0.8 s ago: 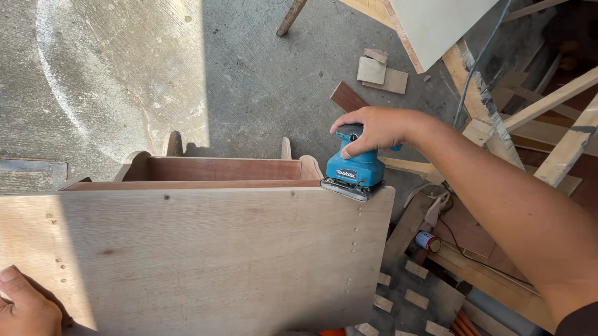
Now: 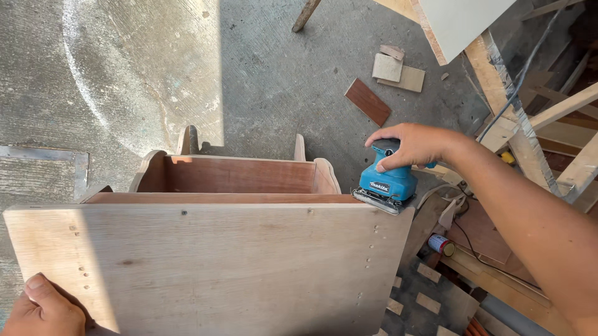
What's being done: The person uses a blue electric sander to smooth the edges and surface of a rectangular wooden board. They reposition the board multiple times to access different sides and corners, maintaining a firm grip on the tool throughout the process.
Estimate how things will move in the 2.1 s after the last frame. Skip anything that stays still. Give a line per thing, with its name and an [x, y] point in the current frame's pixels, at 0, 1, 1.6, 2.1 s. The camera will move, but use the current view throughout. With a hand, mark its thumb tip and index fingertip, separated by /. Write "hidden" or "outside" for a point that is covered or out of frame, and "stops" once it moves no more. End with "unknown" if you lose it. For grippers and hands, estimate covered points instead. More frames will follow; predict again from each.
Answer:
blue Makita electric sander: [386, 179] [51, 166] [263, 179] [397, 187]
left hand: [29, 282]/[71, 308] [41, 269]/[58, 294] [138, 229]/[56, 243] [252, 204]/[240, 202]
right hand: [379, 168]/[366, 148] [6, 147]/[8, 116] [250, 166]/[238, 141] [392, 176]/[374, 155]

